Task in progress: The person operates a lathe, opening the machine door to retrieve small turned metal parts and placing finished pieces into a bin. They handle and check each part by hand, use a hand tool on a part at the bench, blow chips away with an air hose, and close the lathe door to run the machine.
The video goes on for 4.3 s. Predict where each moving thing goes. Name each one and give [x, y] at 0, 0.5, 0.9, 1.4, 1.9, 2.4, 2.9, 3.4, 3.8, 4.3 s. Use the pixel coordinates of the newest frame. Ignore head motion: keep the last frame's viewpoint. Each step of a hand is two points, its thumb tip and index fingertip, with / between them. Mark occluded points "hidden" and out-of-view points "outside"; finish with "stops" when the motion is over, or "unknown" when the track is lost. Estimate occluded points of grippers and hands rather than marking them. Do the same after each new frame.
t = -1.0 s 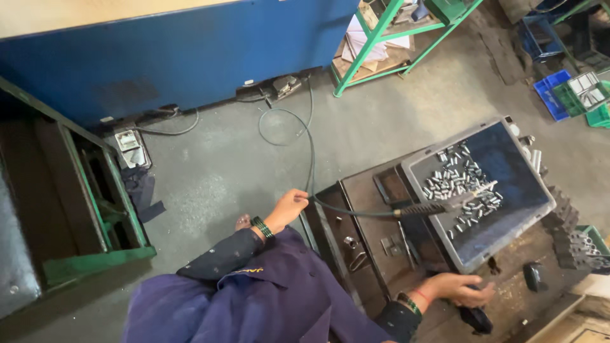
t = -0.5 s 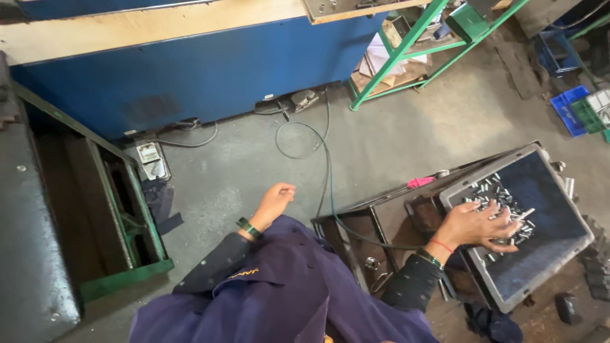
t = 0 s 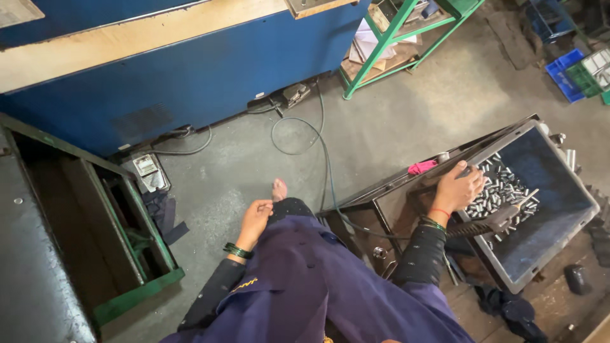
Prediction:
right hand: [466, 158]/[477, 163] [460, 164]/[467, 164] stops

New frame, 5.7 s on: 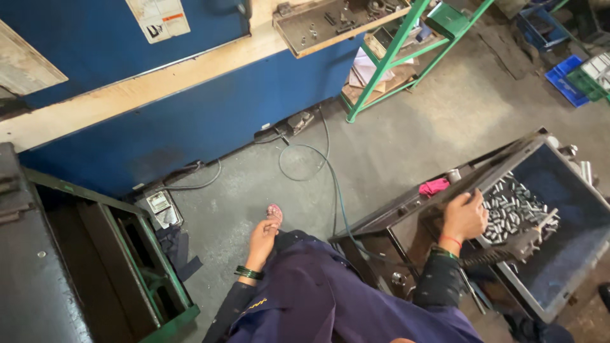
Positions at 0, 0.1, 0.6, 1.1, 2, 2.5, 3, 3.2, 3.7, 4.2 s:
blue sliding lathe door with window and handle: [124, 43] [124, 43] [124, 43] outside outside outside outside outside outside outside
left hand: [276, 221]/[278, 218] [271, 216]/[273, 213] [245, 77]/[244, 71] outside outside/[185, 19] outside/[20, 66] [38, 38]/outside [48, 7]/[22, 1] outside outside
right hand: [470, 190]/[480, 187] [470, 192]/[479, 188] [480, 206]/[485, 201] [444, 218]/[459, 218] [310, 133]/[312, 129] [294, 53]/[294, 47] outside outside outside outside

